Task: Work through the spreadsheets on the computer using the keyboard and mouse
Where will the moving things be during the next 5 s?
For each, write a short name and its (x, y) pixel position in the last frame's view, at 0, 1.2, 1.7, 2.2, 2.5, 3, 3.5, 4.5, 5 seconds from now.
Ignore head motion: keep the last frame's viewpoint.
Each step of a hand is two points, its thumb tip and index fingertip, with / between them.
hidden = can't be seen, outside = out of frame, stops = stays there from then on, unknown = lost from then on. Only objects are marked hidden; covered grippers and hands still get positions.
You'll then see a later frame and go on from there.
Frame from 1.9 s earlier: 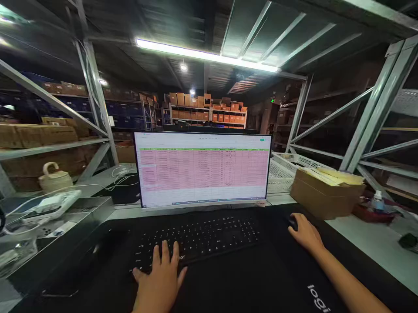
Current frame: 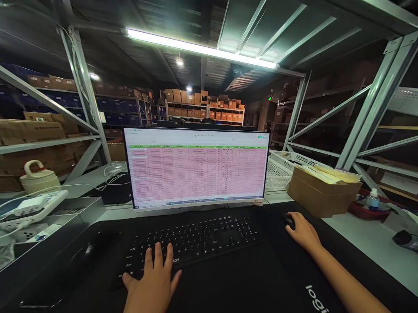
left hand: (169, 267)/(171, 245) (171, 272)/(172, 246) (180, 270)/(174, 246) (177, 270)/(173, 246) (170, 269)/(172, 245) (171, 268)/(172, 246) (178, 271)/(173, 246) (172, 267)/(173, 245) (171, 266)/(172, 245)

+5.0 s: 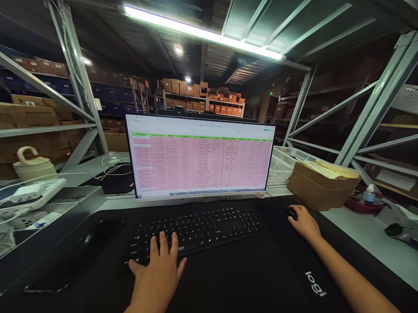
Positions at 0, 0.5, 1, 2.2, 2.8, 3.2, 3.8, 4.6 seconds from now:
left hand: (175, 254)/(176, 234) (176, 254)/(175, 233) (185, 266)/(179, 240) (183, 267)/(178, 237) (187, 264)/(178, 237) (182, 257)/(176, 233) (176, 255)/(176, 234) (183, 258)/(177, 234)

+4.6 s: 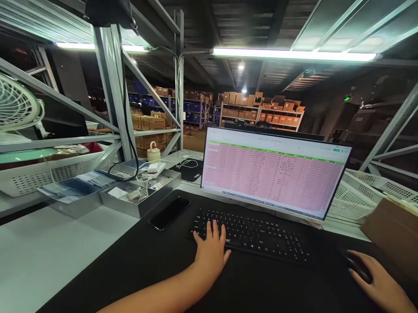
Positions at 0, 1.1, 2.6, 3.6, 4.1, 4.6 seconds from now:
black computer mouse: hidden (356, 264) (362, 269) (367, 273) (361, 271) (364, 268)
left hand: (228, 246)/(224, 225) (222, 258)/(216, 231) (212, 247)/(216, 229) (212, 247)/(217, 230) (212, 248)/(216, 230) (211, 245)/(214, 229)

